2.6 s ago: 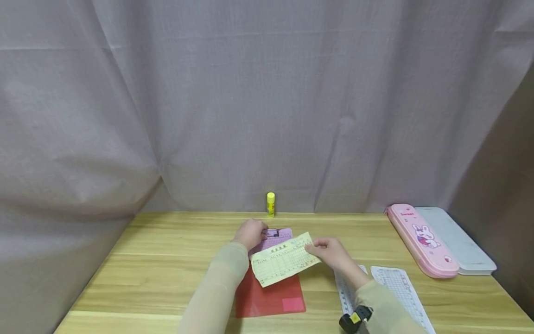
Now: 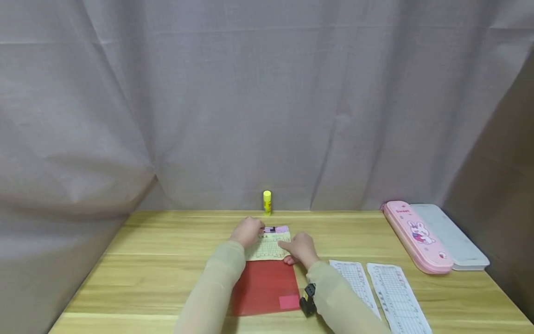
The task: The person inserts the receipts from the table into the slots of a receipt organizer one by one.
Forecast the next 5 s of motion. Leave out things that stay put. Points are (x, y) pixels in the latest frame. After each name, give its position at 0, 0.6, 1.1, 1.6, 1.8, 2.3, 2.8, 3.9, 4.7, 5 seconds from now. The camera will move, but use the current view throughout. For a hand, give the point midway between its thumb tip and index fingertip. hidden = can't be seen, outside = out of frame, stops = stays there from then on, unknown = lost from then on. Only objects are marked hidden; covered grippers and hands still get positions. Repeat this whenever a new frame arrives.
white paper receipt: (355, 288) (355, 288) (355, 288) (355, 288) (355, 288) (355, 288) (360, 306) (328, 292) (294, 259) (282, 255)
right hand: (292, 245) (290, 242) (291, 243) (300, 247) (308, 245) (338, 256) (354, 266) (352, 260) (332, 250) (318, 251)

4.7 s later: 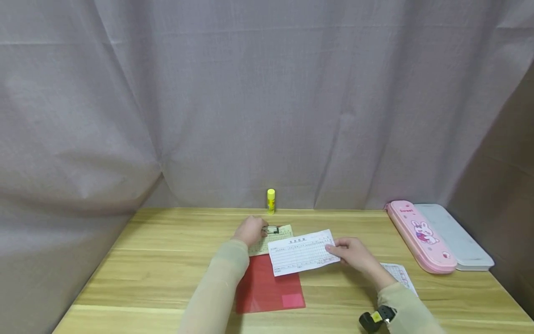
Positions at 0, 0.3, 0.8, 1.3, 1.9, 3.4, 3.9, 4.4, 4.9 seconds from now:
white paper receipt: (303, 252) (291, 251) (276, 249) (271, 247) (271, 249) (271, 241) stops
right hand: (335, 248) (321, 249) (305, 247) (297, 245) (295, 246) (294, 242) (297, 245) (312, 249) (342, 253)

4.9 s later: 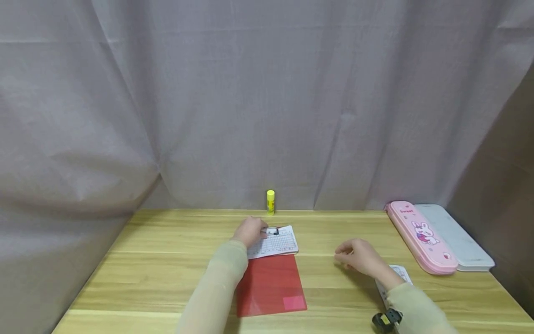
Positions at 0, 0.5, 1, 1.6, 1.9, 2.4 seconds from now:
white paper receipt: (398, 276) (398, 276) (403, 301) (394, 302) (385, 300) (358, 284)
right hand: (343, 254) (380, 261) (391, 266) (394, 273) (394, 271) (384, 261)

